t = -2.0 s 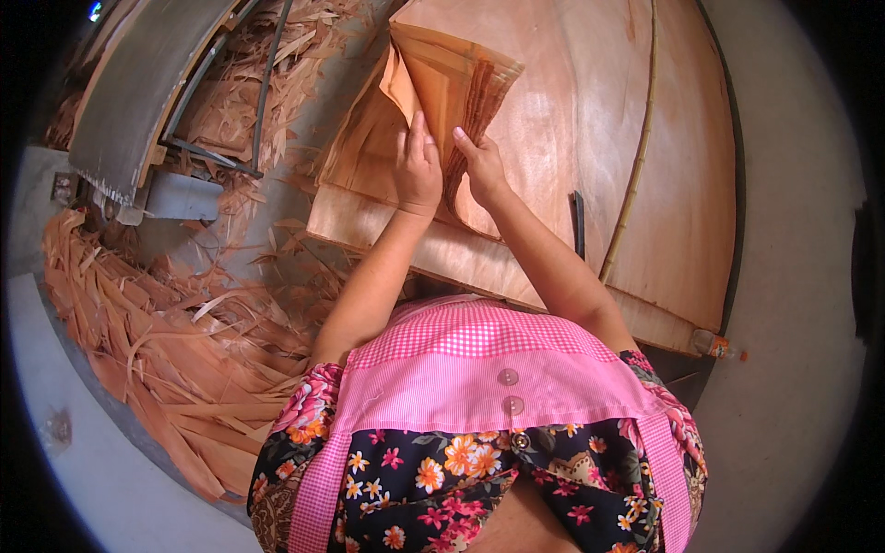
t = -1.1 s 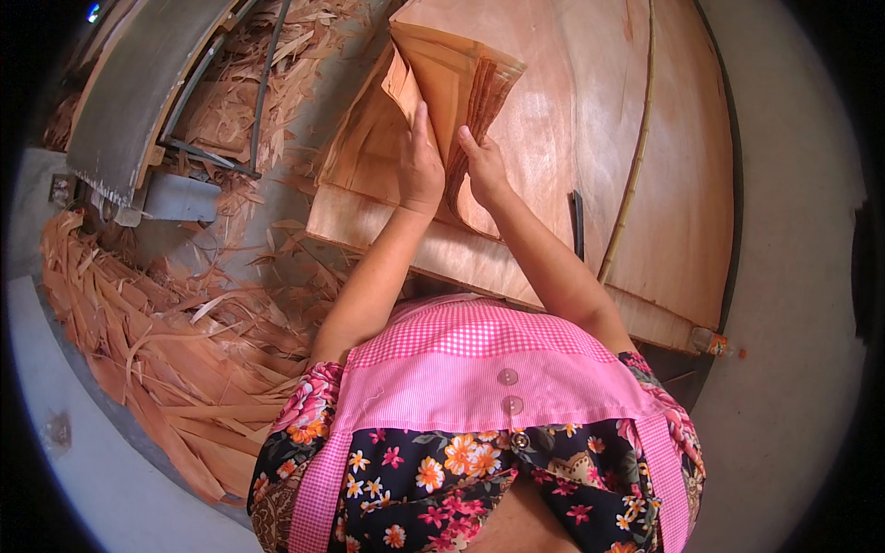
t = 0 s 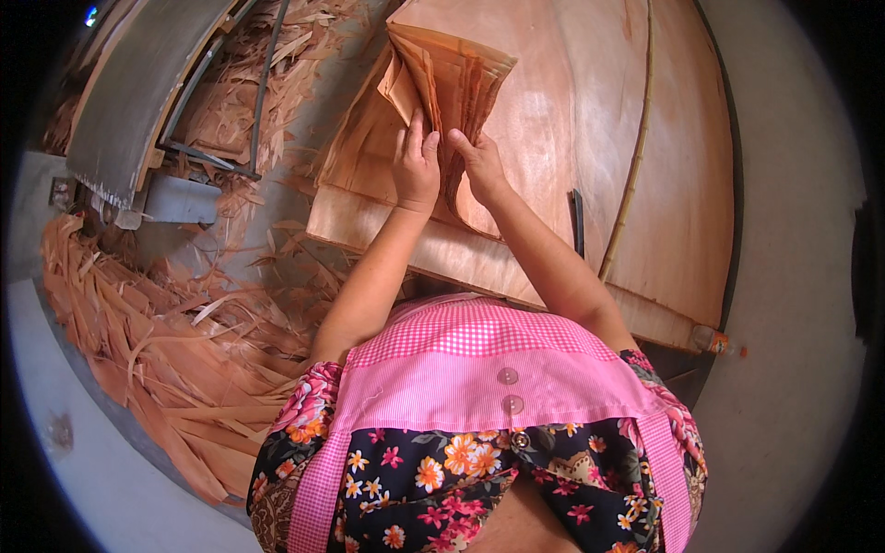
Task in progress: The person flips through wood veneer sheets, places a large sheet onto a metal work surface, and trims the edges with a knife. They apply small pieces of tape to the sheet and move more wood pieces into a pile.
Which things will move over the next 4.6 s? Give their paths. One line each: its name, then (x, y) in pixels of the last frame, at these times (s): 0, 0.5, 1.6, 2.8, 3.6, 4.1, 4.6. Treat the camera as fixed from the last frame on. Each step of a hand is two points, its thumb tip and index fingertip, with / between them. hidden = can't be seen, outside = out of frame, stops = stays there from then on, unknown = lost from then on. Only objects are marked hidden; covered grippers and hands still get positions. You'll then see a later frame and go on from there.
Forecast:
left hand: (437, 132)/(420, 111) (422, 138)/(405, 107) (425, 135)/(411, 104) (433, 133)/(411, 110) (429, 132)/(416, 110) (430, 131)/(411, 104) (393, 150)/(361, 124)

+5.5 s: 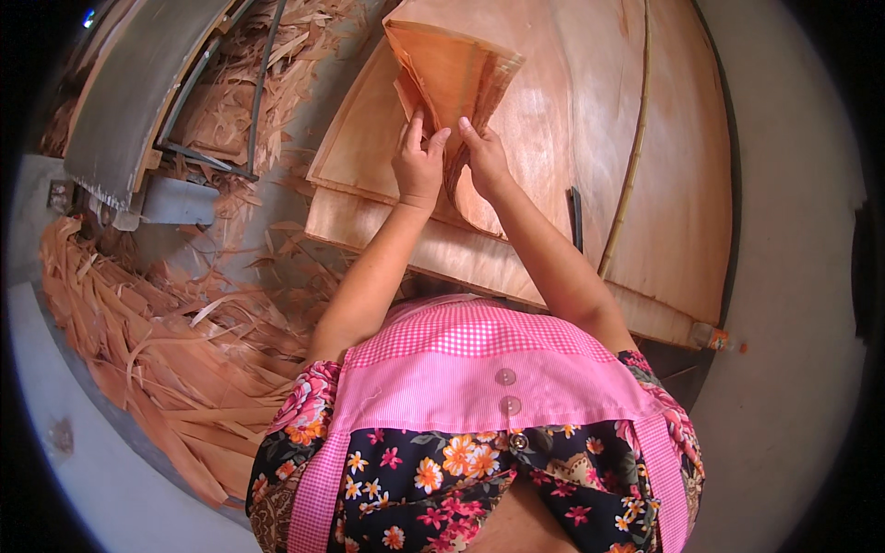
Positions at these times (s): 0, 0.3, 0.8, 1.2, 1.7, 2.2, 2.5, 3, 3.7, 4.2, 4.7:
left hand: (449, 130)/(421, 109) (441, 130)/(423, 112) (431, 130)/(421, 109) (430, 130)/(415, 106) (439, 132)/(425, 111) (431, 132)/(421, 106) (426, 135)/(413, 106) (439, 130)/(423, 106) (436, 128)/(412, 102) stops
right hand: (464, 121)/(454, 124) (464, 122)/(454, 125) (461, 119)/(453, 129) (458, 125)/(447, 124) (466, 124)/(450, 126) (461, 124)/(448, 126) (460, 126)/(445, 129) (460, 125)/(446, 128) (453, 128)/(438, 132) stops

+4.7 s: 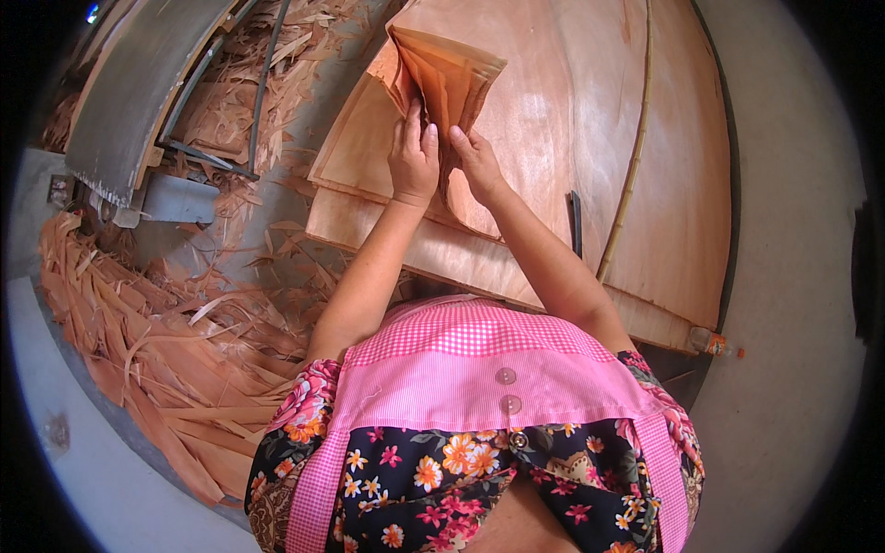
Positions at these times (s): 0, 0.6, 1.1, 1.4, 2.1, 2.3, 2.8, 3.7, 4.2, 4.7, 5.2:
bunch of large wood veneer sheets: (523, 120) (524, 121) (524, 120) (522, 119) (526, 121) (526, 121) (528, 120) (567, 115) (581, 116) (621, 144) (650, 184)
black knife: (574, 223) (574, 223) (574, 223) (574, 223) (574, 223) (574, 223) (574, 223) (584, 198) (586, 191) (583, 217) (669, 303)
long bamboo stick: (639, 138) (639, 138) (639, 138) (639, 138) (639, 138) (639, 138) (639, 138) (639, 138) (639, 138) (651, 164) outside
left hand: (433, 126)/(418, 101) (436, 129)/(411, 100) (437, 130)/(422, 105) (440, 130)/(426, 104) (455, 140)/(429, 108) (455, 139)/(431, 107) (438, 140)/(430, 113) (459, 181)/(467, 171) (431, 164)/(446, 157) (468, 149)/(484, 140) (566, 144)/(561, 125)
right hand: (455, 128)/(440, 129) (458, 126)/(441, 137) (462, 125)/(442, 134) (457, 127)/(441, 132) (463, 127)/(447, 133) (467, 126)/(448, 130) (469, 131)/(461, 129) (562, 160)/(579, 143) (586, 204)/(590, 200) (564, 229)/(568, 216) (674, 294)/(679, 285)

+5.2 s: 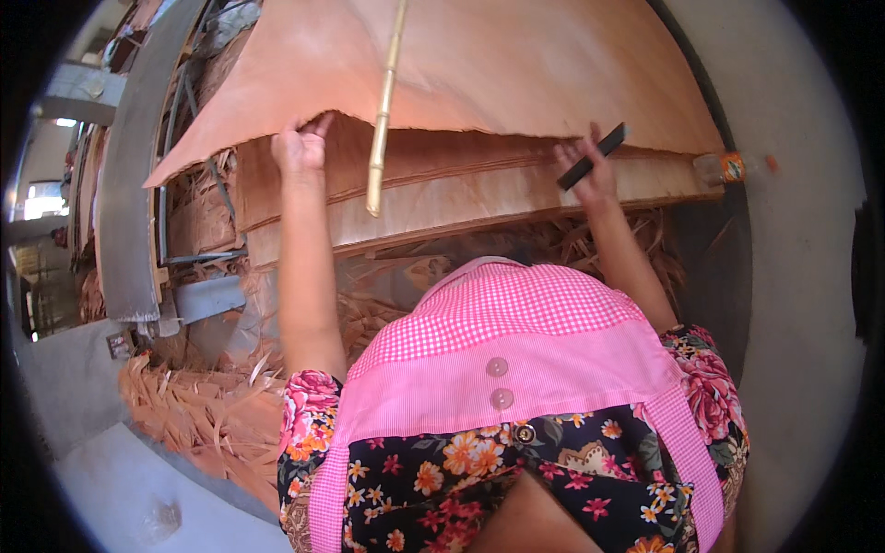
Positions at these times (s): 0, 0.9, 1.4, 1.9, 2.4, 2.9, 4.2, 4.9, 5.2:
bunch of large wood veneer sheets: (436, 58) (472, 24) outside hidden hidden hidden hidden hidden hidden
black knife: (592, 156) (678, 85) hidden hidden hidden hidden hidden hidden hidden
left hand: (294, 115)/(290, 103) (250, 86)/(246, 63) outside unknown
right hand: (579, 141)/(583, 127) (667, 71)/(674, 64) unknown

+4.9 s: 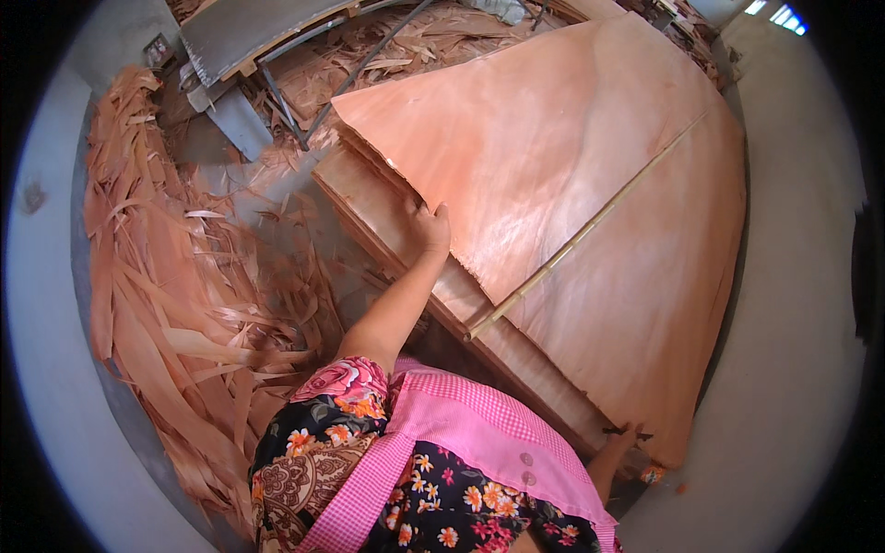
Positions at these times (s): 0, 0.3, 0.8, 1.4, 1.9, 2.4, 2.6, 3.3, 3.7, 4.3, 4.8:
bunch of large wood veneer sheets: (588, 207) (589, 212) (587, 201) (599, 204) (655, 247) (675, 258) (676, 248) (707, 223) (677, 240) (663, 241) (654, 237)
black knife: (628, 433) (622, 446) (623, 434) (625, 431) (649, 397) (676, 386) (688, 397) (672, 414) (661, 424) (646, 420) (658, 412)
left hand: (443, 206)/(427, 197) (436, 217)/(428, 213) (436, 205)/(426, 204) (466, 196)/(456, 194) (471, 182)/(478, 181) (465, 181)/(472, 183) (463, 187)/(468, 190) (471, 194)/(478, 199) (464, 203)/(465, 206) (462, 194)/(469, 200) (456, 187)/(466, 189)
right hand: (630, 425)/(641, 422) (620, 438)/(629, 434) (627, 426)/(632, 423) (631, 418)/(633, 417) (658, 395)/(662, 394) (678, 379)/(685, 377) (688, 385)/(691, 383) (784, 348)/(792, 348) (667, 417)/(677, 416) (651, 411)/(654, 411) (659, 403)/(664, 403)

